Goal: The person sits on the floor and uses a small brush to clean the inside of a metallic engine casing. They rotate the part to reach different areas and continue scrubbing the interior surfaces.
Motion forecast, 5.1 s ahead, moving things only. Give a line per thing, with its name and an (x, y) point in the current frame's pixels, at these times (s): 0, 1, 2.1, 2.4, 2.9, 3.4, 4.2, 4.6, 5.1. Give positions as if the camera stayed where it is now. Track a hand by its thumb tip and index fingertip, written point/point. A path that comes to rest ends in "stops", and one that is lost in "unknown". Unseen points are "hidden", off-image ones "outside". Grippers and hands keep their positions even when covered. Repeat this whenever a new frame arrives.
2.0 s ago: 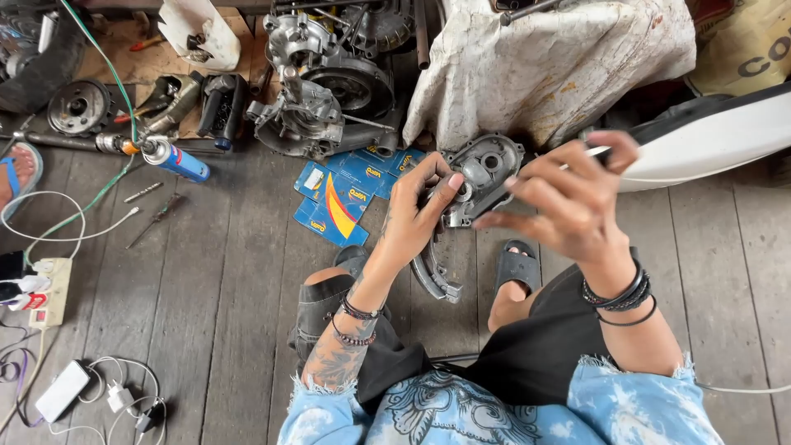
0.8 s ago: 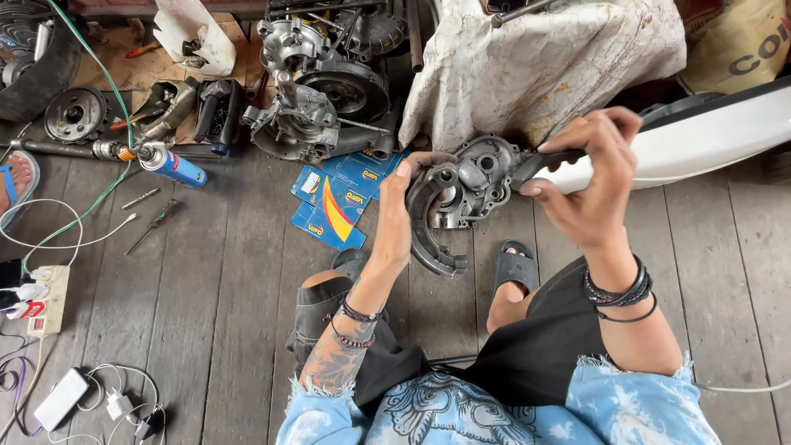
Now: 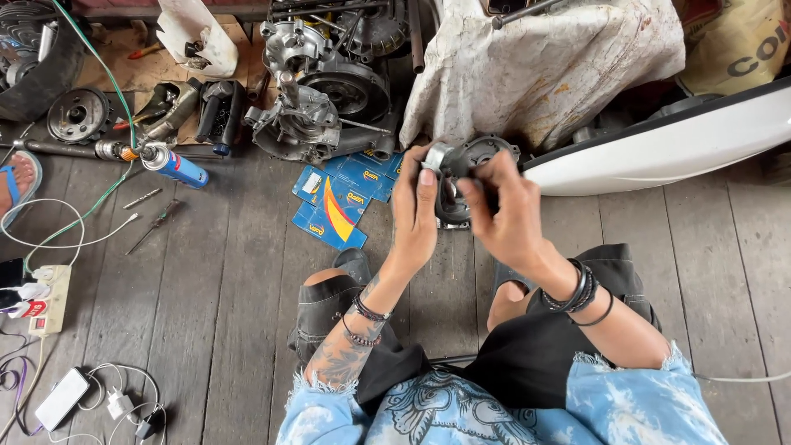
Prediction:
curved metal brake shoe: (435, 173) (389, 180) (426, 176) (427, 171) (427, 170) (422, 170) (406, 186) (404, 196) (404, 195)
small black brush: (488, 180) (509, 188) (525, 143) (478, 213) (478, 204) (483, 207) (485, 212) (486, 219) (476, 222)
left hand: (418, 168)/(442, 146) (445, 165)/(440, 149) (414, 175)/(417, 141) (437, 165)/(429, 127) (451, 168)/(434, 123) (432, 163)/(424, 124) (384, 174)/(392, 138) (378, 170)/(407, 141) (381, 161)/(412, 138)
right hand: (462, 180)/(476, 184) (474, 177)/(479, 176) (520, 153)/(516, 146) (446, 208)/(452, 201) (452, 192)/(454, 195) (452, 197)/(453, 199) (449, 214)/(447, 212) (452, 222)/(454, 215) (441, 221)/(447, 217)

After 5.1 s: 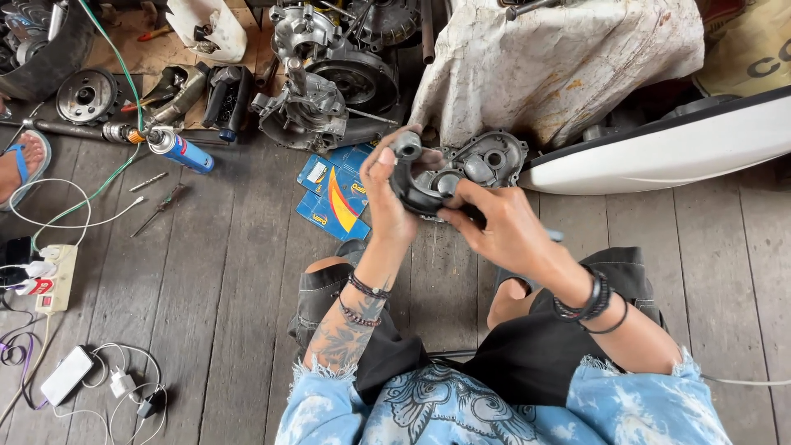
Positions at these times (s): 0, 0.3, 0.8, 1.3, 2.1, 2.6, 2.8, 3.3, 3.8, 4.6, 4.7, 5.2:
curved metal brake shoe: (408, 185) (412, 184) (429, 182) (424, 175) (406, 166) (413, 167) (404, 170) (396, 175) (398, 180) (389, 185) (391, 185) (375, 155)
small black brush: (480, 215) (479, 210) (480, 199) (473, 193) (462, 203) (462, 193) (461, 203) (488, 197) (483, 199) (508, 158) (484, 172) (445, 197)
left hand: (385, 149)/(417, 127) (389, 146)/(412, 115) (408, 149)/(428, 126) (398, 143)/(422, 117) (371, 151)/(391, 118) (385, 155)/(399, 120) (369, 156)/(387, 120) (341, 138)/(371, 106) (352, 151)/(384, 121) (334, 143)/(365, 115) (339, 142)/(376, 114) (367, 144)/(357, 84)
right hand: (445, 213)/(451, 209) (446, 201)/(457, 205) (455, 187)/(462, 192) (448, 185)/(458, 191) (439, 195)/(446, 199) (435, 177)/(441, 185) (434, 193)/(440, 201) (459, 191)/(465, 194) (441, 201)/(451, 201) (478, 182)/(478, 161) (449, 190)/(453, 190) (442, 205)/(437, 180)

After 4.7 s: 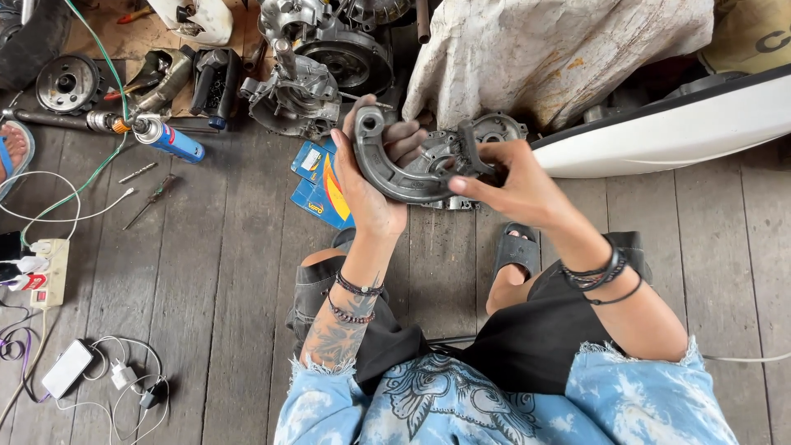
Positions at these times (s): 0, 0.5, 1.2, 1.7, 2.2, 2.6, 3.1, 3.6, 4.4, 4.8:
curved metal brake shoe: (388, 176) (370, 145) (385, 142) (390, 142) (405, 144) (403, 142) (393, 138) (412, 140) (430, 146) (413, 166)
small black brush: (484, 161) (444, 188) (478, 206) (496, 204) (482, 197) (487, 200) (500, 203) (487, 186) (491, 152) (545, 122)
left hand: (332, 131)/(371, 100) (361, 134)/(350, 69) (389, 133)/(372, 88) (394, 138)/(377, 117) (410, 144)/(397, 129) (402, 143)/(390, 120) (394, 137)/(376, 123) (425, 141)/(401, 119) (453, 157)/(422, 121) (396, 142)/(415, 92)
right hand: (448, 180)/(452, 180) (441, 197)/(436, 170) (445, 201)/(450, 196) (461, 206)/(466, 205) (447, 193)/(455, 195) (452, 201)/(459, 201) (467, 204)/(467, 203) (450, 175)/(452, 177) (473, 140)/(472, 142) (505, 128)/(507, 121)

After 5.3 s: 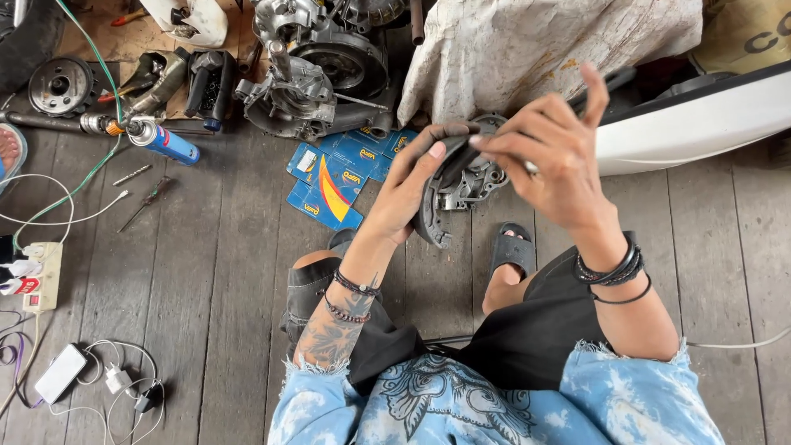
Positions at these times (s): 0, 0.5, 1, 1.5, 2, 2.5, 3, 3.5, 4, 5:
curved metal brake shoe: (430, 192) (422, 184) (421, 188) (411, 177) (408, 161) (423, 154) (402, 149) (425, 147) (404, 151) (382, 160)
small black brush: (538, 121) (527, 126) (588, 108) (473, 198) (473, 220) (465, 198) (456, 204) (466, 176) (449, 195) (467, 206)
left hand: (444, 144)/(467, 135) (429, 137)/(454, 126) (430, 137)/(446, 127) (403, 133)/(441, 97) (400, 127)/(419, 94) (402, 138)/(426, 104) (385, 142)/(404, 99) (409, 146)/(427, 104) (377, 136)/(400, 102) (375, 114)/(376, 82)
right hand: (479, 143)/(476, 144) (474, 130)/(483, 142) (518, 99)/(528, 120) (457, 190)/(453, 163) (447, 215)/(444, 217) (438, 183)/(431, 177) (432, 199)/(427, 195) (445, 163)/(435, 159) (427, 180)/(416, 174) (437, 203)/(433, 205)

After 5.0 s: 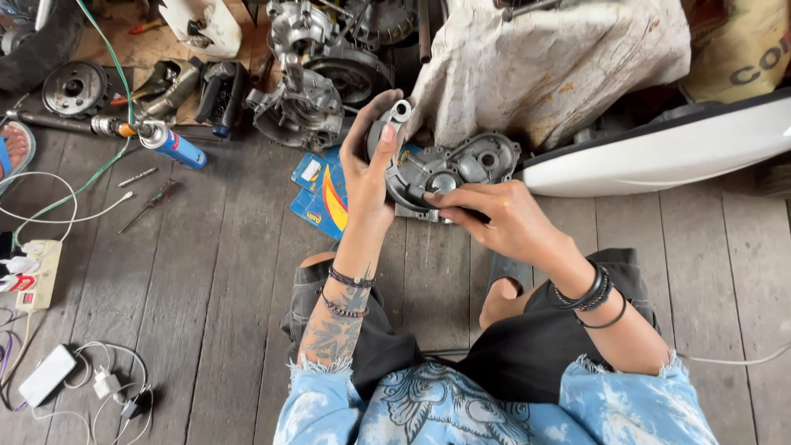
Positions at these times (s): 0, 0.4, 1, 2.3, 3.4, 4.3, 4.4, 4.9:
curved metal brake shoe: (393, 167) (397, 175) (444, 182) (445, 174) (449, 176) (448, 181) (444, 181) (450, 186)
small black brush: (472, 213) (519, 191) (485, 181) (506, 190) (525, 157) (515, 167) stops
left hand: (388, 124)/(390, 95) (391, 130)/(390, 102) (423, 140)/(460, 137) (388, 200)/(469, 107) (419, 221)/(462, 106) (408, 244)/(456, 104) (411, 245)/(452, 105) (404, 237)/(460, 105)
right hand: (443, 209)/(439, 211) (483, 204)/(470, 207) (429, 210)/(468, 193) (462, 196)/(481, 190) (472, 173)/(494, 171) (466, 192)/(485, 181) (469, 190)/(487, 177) (474, 193)/(484, 179)

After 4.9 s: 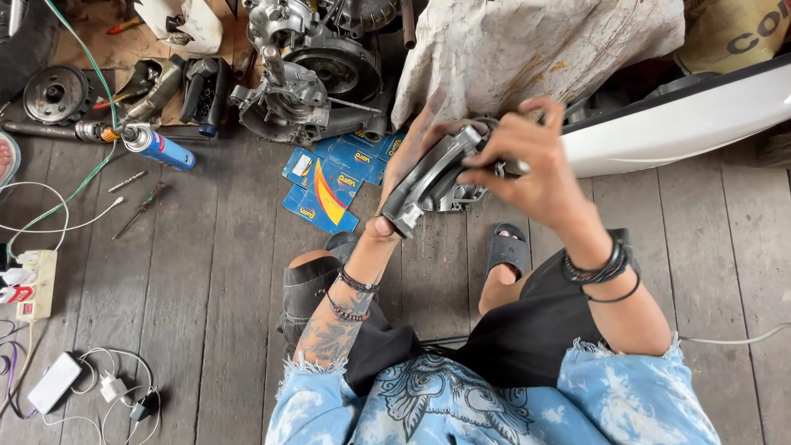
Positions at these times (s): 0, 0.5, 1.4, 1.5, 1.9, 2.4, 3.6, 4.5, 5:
curved metal brake shoe: (429, 177) (424, 177) (391, 161) (397, 158) (422, 164) (401, 165) (409, 195) (427, 211) (425, 184)
small black brush: (501, 148) (484, 176) (517, 142) (501, 148) (494, 147) (538, 121) (481, 191) (511, 205) (519, 173)
left hand: (381, 234)/(437, 90) (433, 158)/(429, 90) (322, 151)/(431, 91) (330, 141)/(434, 95) (367, 158)/(432, 106) (335, 141)/(437, 93) (445, 263)/(411, 94) (467, 270)/(444, 121) (475, 233)/(422, 120)
right hand: (458, 181)/(468, 166) (441, 202)/(454, 191) (494, 141)/(506, 131) (475, 152)/(485, 143) (448, 166)/(461, 163) (519, 113)/(526, 111) (452, 200)/(467, 194) (485, 227)/(489, 217) (484, 183)/(495, 177)

